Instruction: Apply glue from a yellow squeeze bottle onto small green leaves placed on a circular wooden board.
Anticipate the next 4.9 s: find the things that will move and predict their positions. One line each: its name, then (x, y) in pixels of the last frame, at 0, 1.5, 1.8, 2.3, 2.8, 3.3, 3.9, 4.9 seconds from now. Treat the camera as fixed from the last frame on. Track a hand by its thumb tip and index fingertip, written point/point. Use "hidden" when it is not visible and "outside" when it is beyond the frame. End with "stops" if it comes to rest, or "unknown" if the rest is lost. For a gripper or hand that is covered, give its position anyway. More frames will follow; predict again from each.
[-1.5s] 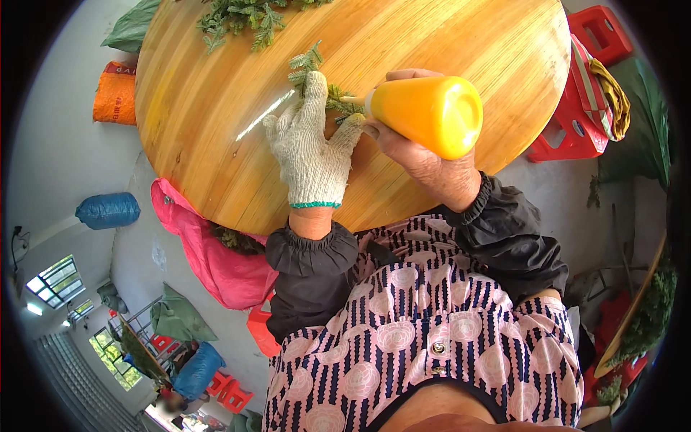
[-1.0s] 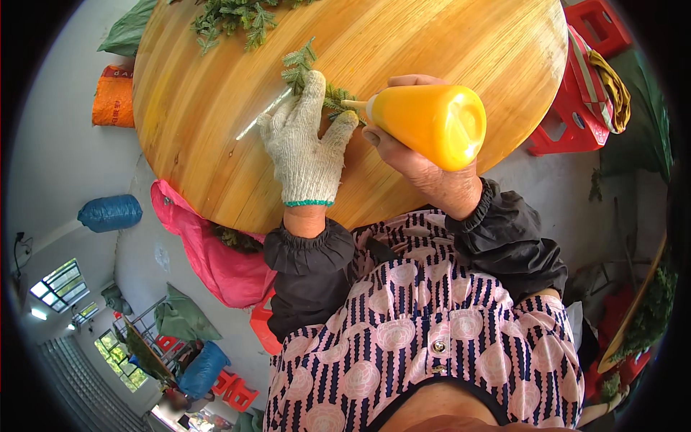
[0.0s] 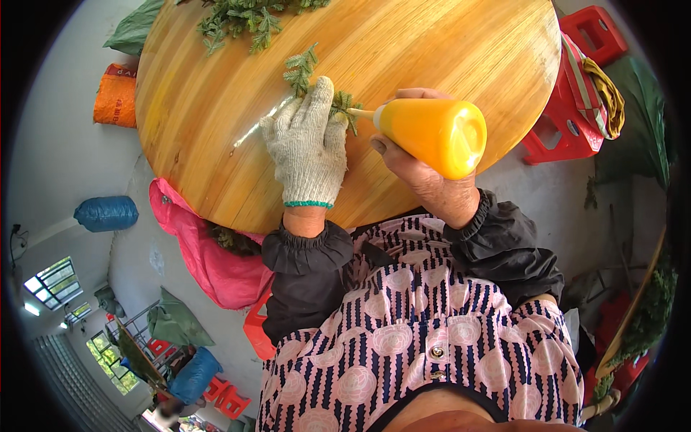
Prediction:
yellow squeeze glue bottle: (432, 133) (485, 146) (503, 105) (500, 91) (498, 93) (497, 91) (497, 93) (509, 103)
small green leaf sprig: (344, 108) (343, 109) (343, 111) (330, 105) (205, 224) hidden hidden hidden
small green leaf sprig: (300, 68) (300, 68) (300, 68) (300, 68) (300, 68) (300, 68) (298, 63) (324, 97)
left hand: (340, 121)/(326, 86) (332, 115)/(327, 84) (323, 122)/(326, 94) (318, 117)/(312, 107) (212, 235)/(202, 226) (210, 241)/(211, 240) (287, 79)/(275, 55) (275, 103)/(280, 65)
right hand: (375, 147)/(393, 104) (425, 152)/(444, 118) (470, 100)/(474, 83) (485, 83)/(483, 70) (482, 85)/(481, 71) (482, 84)/(476, 72) (476, 87)/(467, 81) (495, 94)/(479, 86)

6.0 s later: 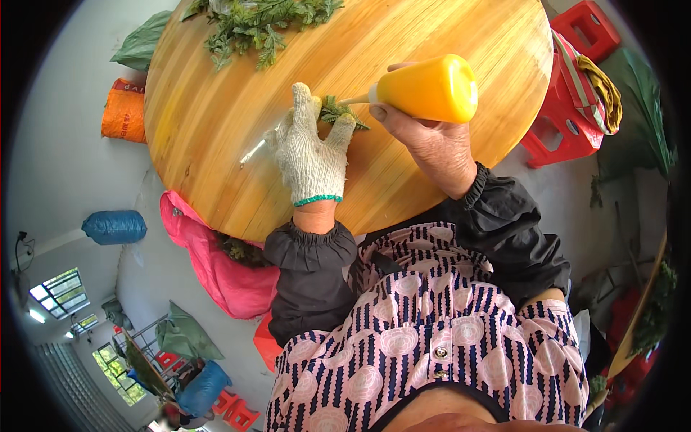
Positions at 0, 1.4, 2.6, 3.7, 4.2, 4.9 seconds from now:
yellow squeeze glue bottle: (428, 90) (420, 107) (438, 134) (466, 138) (500, 115) (497, 127)
small green leaf sprig: (336, 111) (339, 111) (343, 114) (346, 114) (236, 207) hidden
left hand: (344, 122)/(301, 89) (349, 127)/(319, 90) (347, 131)/(326, 93) (335, 119)/(326, 95) (229, 222)/(216, 209) (253, 88)/(235, 74)
right hand: (376, 115)/(384, 75) (371, 133)/(377, 100) (384, 152)/(402, 109) (414, 145)/(429, 115) (479, 110)/(475, 94) (478, 124)/(472, 107)

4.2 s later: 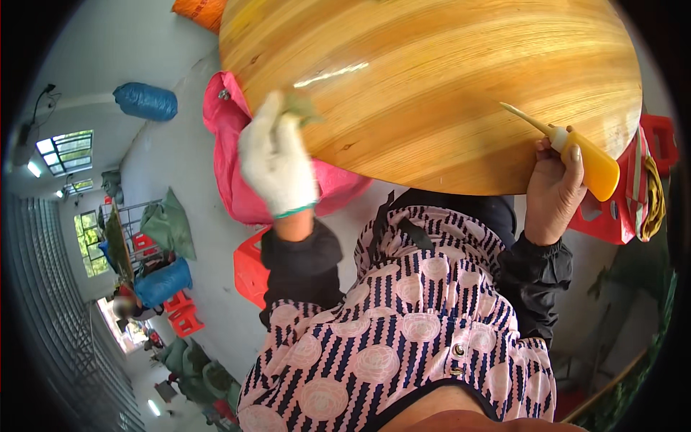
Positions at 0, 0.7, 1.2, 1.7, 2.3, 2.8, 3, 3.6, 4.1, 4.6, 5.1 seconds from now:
yellow squeeze glue bottle: (587, 161) (581, 168) (579, 158) (586, 161) (586, 160) (587, 159) (586, 157) (587, 158) (586, 161) (538, 110) (534, 106)
small green leaf sprig: hidden hidden (411, 58) (434, 54) (418, 77) (411, 86) (399, 87) (409, 91) (415, 82) (416, 79) (422, 78)
left hand: (285, 119)/(277, 101) (367, 9)/outside (382, 45)/(401, 23) (417, 49)/(399, 14) (383, 71)/(402, 47) (398, 71)/(388, 51) (393, 86)/(379, 48) (394, 96)/(395, 66) (407, 92)/(400, 53) (413, 91)/(403, 45) (415, 93)/(408, 44)
right hand: (574, 145)/(575, 130) (569, 155)/(569, 139) (566, 148)/(564, 129) (573, 148)/(571, 130) (573, 148)/(569, 130) (579, 144)/(572, 131) (578, 143)/(571, 130) (577, 144)/(572, 131) (576, 148)/(572, 134) (506, 101)/(504, 86) (505, 94)/(502, 87)

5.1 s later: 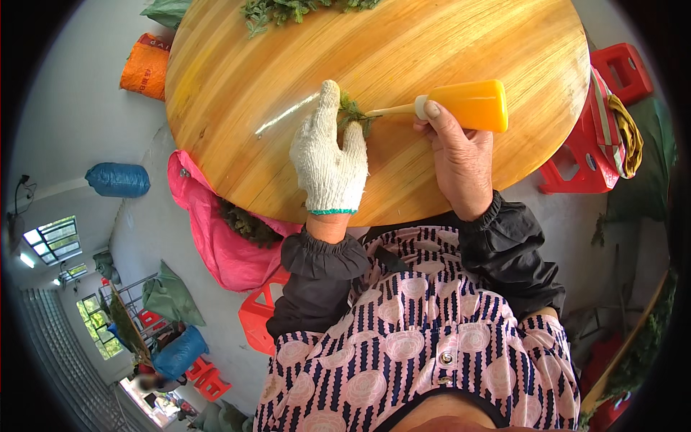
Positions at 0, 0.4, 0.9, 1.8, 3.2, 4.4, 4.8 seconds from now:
yellow squeeze glue bottle: (464, 106) (464, 105) (455, 113) (437, 110) (453, 128) (470, 126) (469, 126)
left hand: (351, 130)/(330, 86) (353, 118)/(331, 76) (357, 123)/(326, 89) (370, 125)/(329, 87) (367, 125)/(342, 89) (354, 126)/(345, 90) (352, 126)/(346, 91)
right hand: (431, 106)/(428, 99) (427, 105)/(428, 99) (406, 123)/(421, 88) (381, 135)/(391, 99) (391, 145)/(399, 126) (407, 146)/(416, 131) (408, 143)/(418, 126)

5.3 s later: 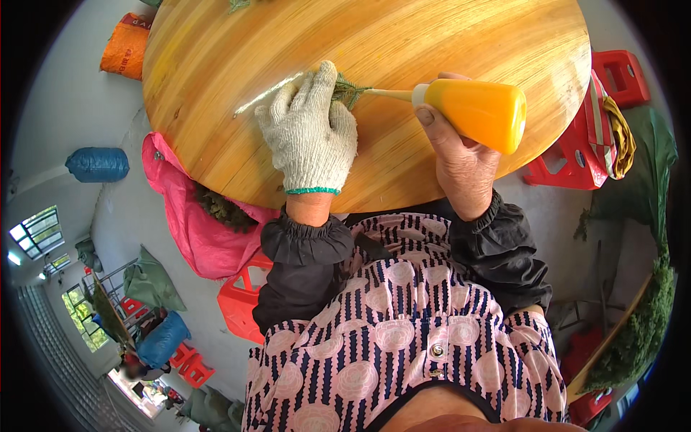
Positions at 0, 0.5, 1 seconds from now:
yellow squeeze glue bottle: (474, 111) (482, 112) (514, 103)
right hand: (415, 114)/(438, 82) (428, 111)/(450, 78) (492, 93)/(487, 80)

